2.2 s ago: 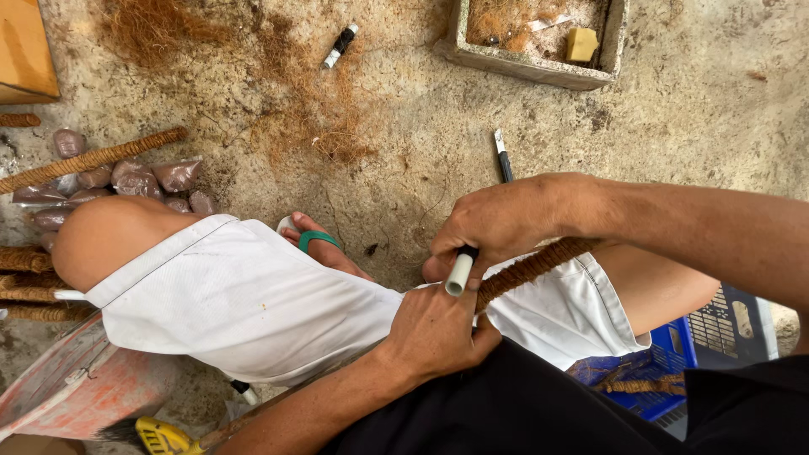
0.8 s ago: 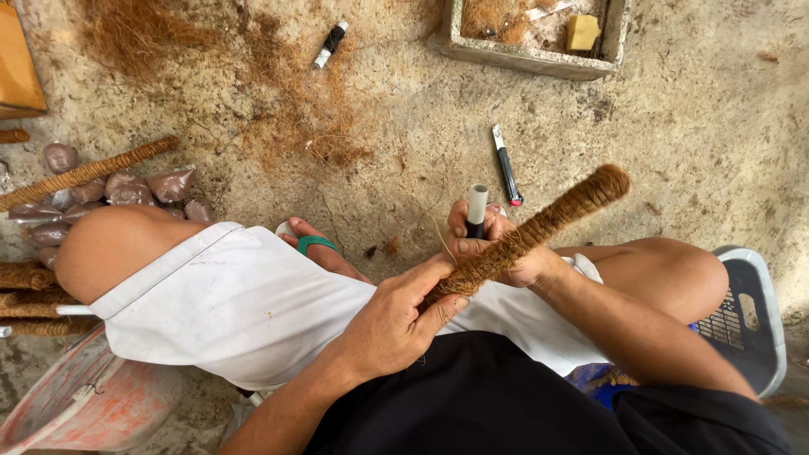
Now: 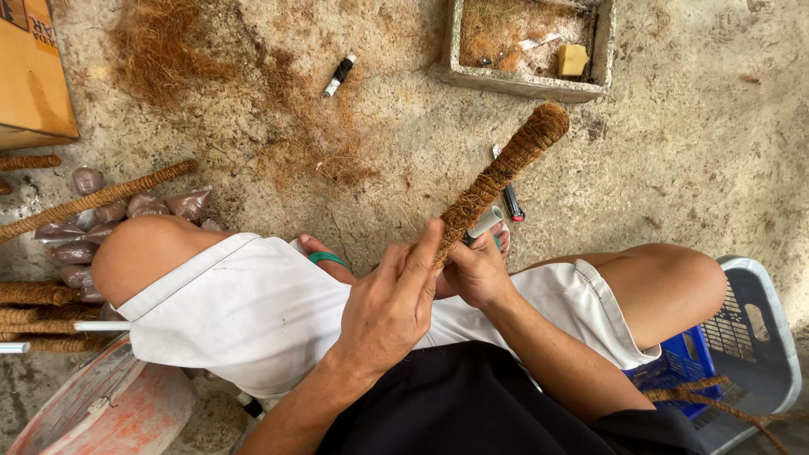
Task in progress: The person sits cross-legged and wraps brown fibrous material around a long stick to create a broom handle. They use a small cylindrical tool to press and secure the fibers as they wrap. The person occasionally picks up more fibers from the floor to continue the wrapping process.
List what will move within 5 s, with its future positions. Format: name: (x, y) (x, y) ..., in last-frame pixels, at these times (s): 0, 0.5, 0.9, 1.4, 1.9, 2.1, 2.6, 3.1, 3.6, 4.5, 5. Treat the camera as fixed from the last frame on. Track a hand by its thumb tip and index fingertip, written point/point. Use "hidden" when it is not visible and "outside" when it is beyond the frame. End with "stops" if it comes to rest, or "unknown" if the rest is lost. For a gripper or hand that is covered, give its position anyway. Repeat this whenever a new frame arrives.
wooden stick wrapped in brown fiber: (442, 243) (415, 259) (408, 258) (435, 306) (471, 305) (477, 318) (437, 252) (446, 238) (430, 232) (427, 229) (425, 226)
gray tube spool with black thread: (480, 227) (517, 292) (522, 330) (470, 351) (444, 236) (444, 236) (511, 240) (500, 226) (488, 204) (475, 199) (472, 199)
tuft of loose brown fiber: hidden hidden hidden hidden hidden hidden hidden hidden hidden (168, 60) (161, 43)
left hand: (433, 271)/(430, 230) (432, 264)/(414, 234) (425, 260)/(405, 237) (451, 303)/(450, 286) (465, 321)/(465, 302) (470, 337)/(469, 315) (439, 267)/(424, 254) (451, 247)/(432, 238) (395, 187)/(370, 163) (202, 92)/(203, 55) (187, 63)/(179, 50)
right hand: (446, 236)/(441, 223) (471, 275)/(501, 281) (483, 332)/(519, 328) (464, 300)/(473, 305) (451, 268)/(446, 244) (450, 274)/(459, 249) (465, 255)/(488, 254) (460, 230)/(470, 239) (448, 205)/(469, 223) (437, 206)/(461, 223) (433, 205)/(458, 222)

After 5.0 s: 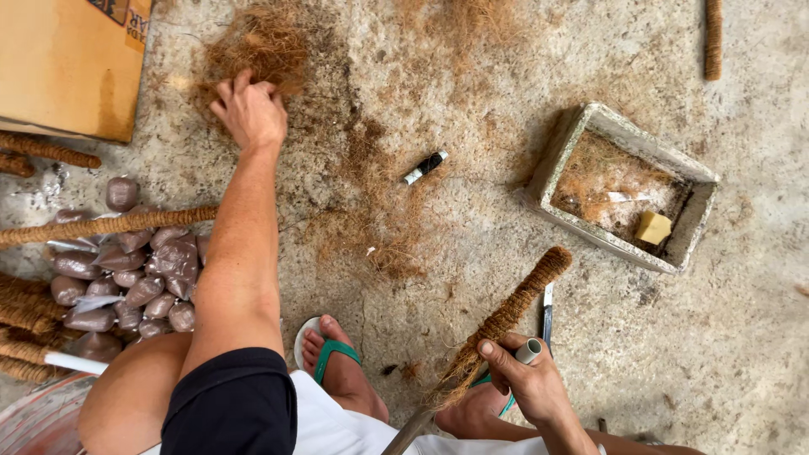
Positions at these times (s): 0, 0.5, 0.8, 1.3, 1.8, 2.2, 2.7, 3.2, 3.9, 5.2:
wooden stick wrapped in brown fiber: (466, 361) (462, 365) (465, 372) (476, 387) (475, 385) (477, 381) (477, 377) (475, 374) (488, 367) (507, 366)
gray tube spool with black thread: (526, 354) (526, 352) (534, 360) (547, 377) (542, 375) (546, 373) (543, 369) (539, 370) (555, 365) (558, 376)
tuft of loose brown fiber: (257, 78) (287, 79) (354, 157) (348, 231) (388, 260) (431, 296) (421, 279) (445, 310) (428, 356) (480, 395)
left hand: (273, 102)/(270, 89) (308, 104)/(287, 71) (345, 172)/(351, 134) (331, 219)/(335, 211) (369, 248)/(375, 243) (426, 305)/(439, 252) (413, 280)/(413, 246) (443, 307)/(453, 276) (454, 375)/(460, 368) (488, 406)/(481, 389)
right hand: (483, 344)/(502, 370) (482, 342)/(501, 368) (488, 347)/(508, 375) (499, 372)/(508, 391) (496, 370)/(507, 391) (501, 366)/(512, 388) (499, 364)/(508, 383) (495, 363)/(506, 385) (511, 352)/(515, 374) (518, 362)/(525, 387)

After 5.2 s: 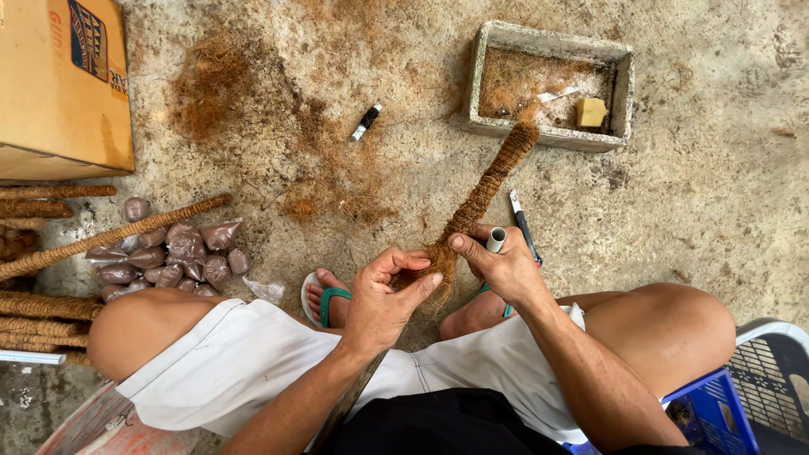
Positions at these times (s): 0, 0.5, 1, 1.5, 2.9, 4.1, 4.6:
left hand: (436, 279)/(427, 267) (442, 276)/(425, 256) (445, 271)/(435, 234) (446, 272)/(436, 233) (447, 269)/(436, 233) (368, 257)/(373, 237) (387, 256)/(381, 237)
right hand: (454, 237)/(473, 262) (455, 236)/(476, 262) (457, 235)/(478, 262) (451, 258)/(469, 261) (457, 243)/(469, 262) (446, 242)/(453, 248) (452, 243)/(472, 260)

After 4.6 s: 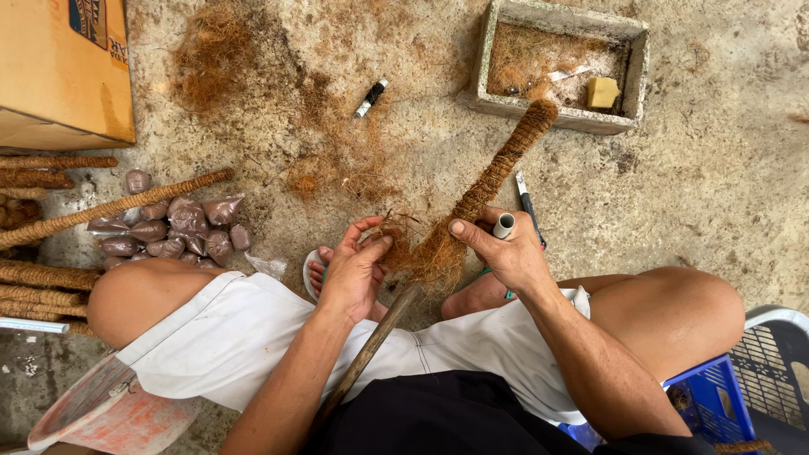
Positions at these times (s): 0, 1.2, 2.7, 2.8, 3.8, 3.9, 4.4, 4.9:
wooden stick wrapped in brown fiber: (445, 234) (474, 245) (445, 236) (443, 233) (443, 240) stops
gray tube spool with black thread: (502, 227) (534, 256) (510, 246) (506, 247) (498, 257) (498, 256) (493, 252) (480, 250)
tuft of loose brown fiber: (415, 253) (462, 275) (437, 268) (432, 270) (432, 257) (433, 259) (439, 258) (438, 268)
left hand: (389, 239)/(384, 220) (436, 268)/(453, 236) (443, 255)/(460, 244) (435, 254)/(450, 238) (458, 277)/(451, 228) (465, 283)/(462, 243) (454, 264)/(439, 246) (468, 289)/(426, 200)
right hand: (456, 227)/(476, 245) (483, 265)/(481, 239) (467, 242)/(472, 256) (466, 251)/(462, 245) (451, 262)/(480, 264) (451, 264)/(477, 264) (447, 258)/(463, 256) (442, 250)/(458, 255)

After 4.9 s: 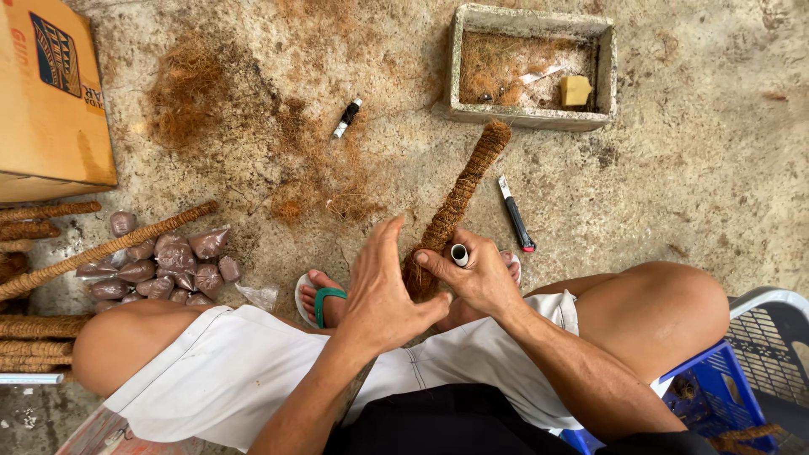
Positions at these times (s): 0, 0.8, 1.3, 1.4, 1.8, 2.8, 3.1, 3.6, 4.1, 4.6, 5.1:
wooden stick wrapped in brown fiber: (427, 250) (434, 244) (432, 243) (432, 245) (432, 242) (443, 262) (445, 277) (456, 349) (419, 290) (420, 275) (412, 283)
gray tube spool with black thread: (459, 255) (467, 261) (476, 254) (476, 253) (474, 260) (483, 374) (465, 362) (438, 242) (461, 295) (485, 347) (454, 393)
left hand: (447, 295)/(399, 212) (433, 269)/(423, 252) (439, 272)/(415, 241) (441, 279)/(411, 227) (434, 273)/(411, 231) (456, 279)/(428, 271) (435, 298)/(421, 285) (448, 372)/(436, 345) (425, 310)/(403, 284) (436, 293)/(404, 258) (406, 288)/(398, 266)
right hand: (421, 259)/(438, 262) (425, 258)/(434, 254) (436, 253)/(442, 257) (434, 253)/(443, 260) (434, 252)/(437, 252) (483, 371)/(492, 358) (463, 334)/(475, 330) (441, 286)/(454, 261) (452, 306)/(453, 302) (454, 344)/(467, 332) (452, 375)/(460, 371)

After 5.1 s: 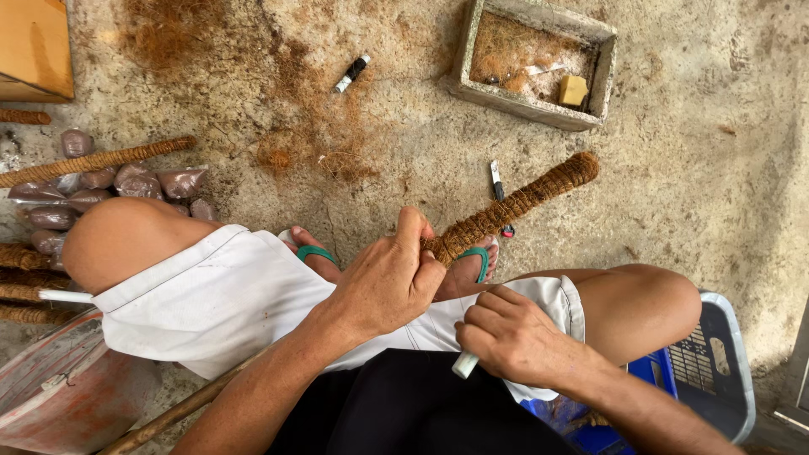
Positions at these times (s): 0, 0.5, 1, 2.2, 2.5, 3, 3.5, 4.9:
wooden stick wrapped in brown fiber: (436, 250) (411, 303) (465, 322) (479, 201) (501, 158) (466, 223) (450, 252) (443, 310)
gray tube spool with black thread: (468, 361) (468, 310) (455, 236) (507, 225) (517, 191) (481, 270) (469, 329) (468, 229)
left hand: (429, 255)/(422, 231) (447, 296)/(433, 270) (459, 334)/(454, 313) (480, 231)/(462, 228) (511, 185)/(501, 175) (456, 252)/(454, 241) (458, 279)/(443, 278) (441, 330)/(430, 324)
right hand: (465, 345)/(478, 340) (460, 287)/(459, 280) (463, 281)/(469, 251) (481, 217)/(487, 215) (496, 185)/(494, 194) (456, 252)/(475, 246) (444, 309)/(467, 306) (452, 271)/(467, 253)

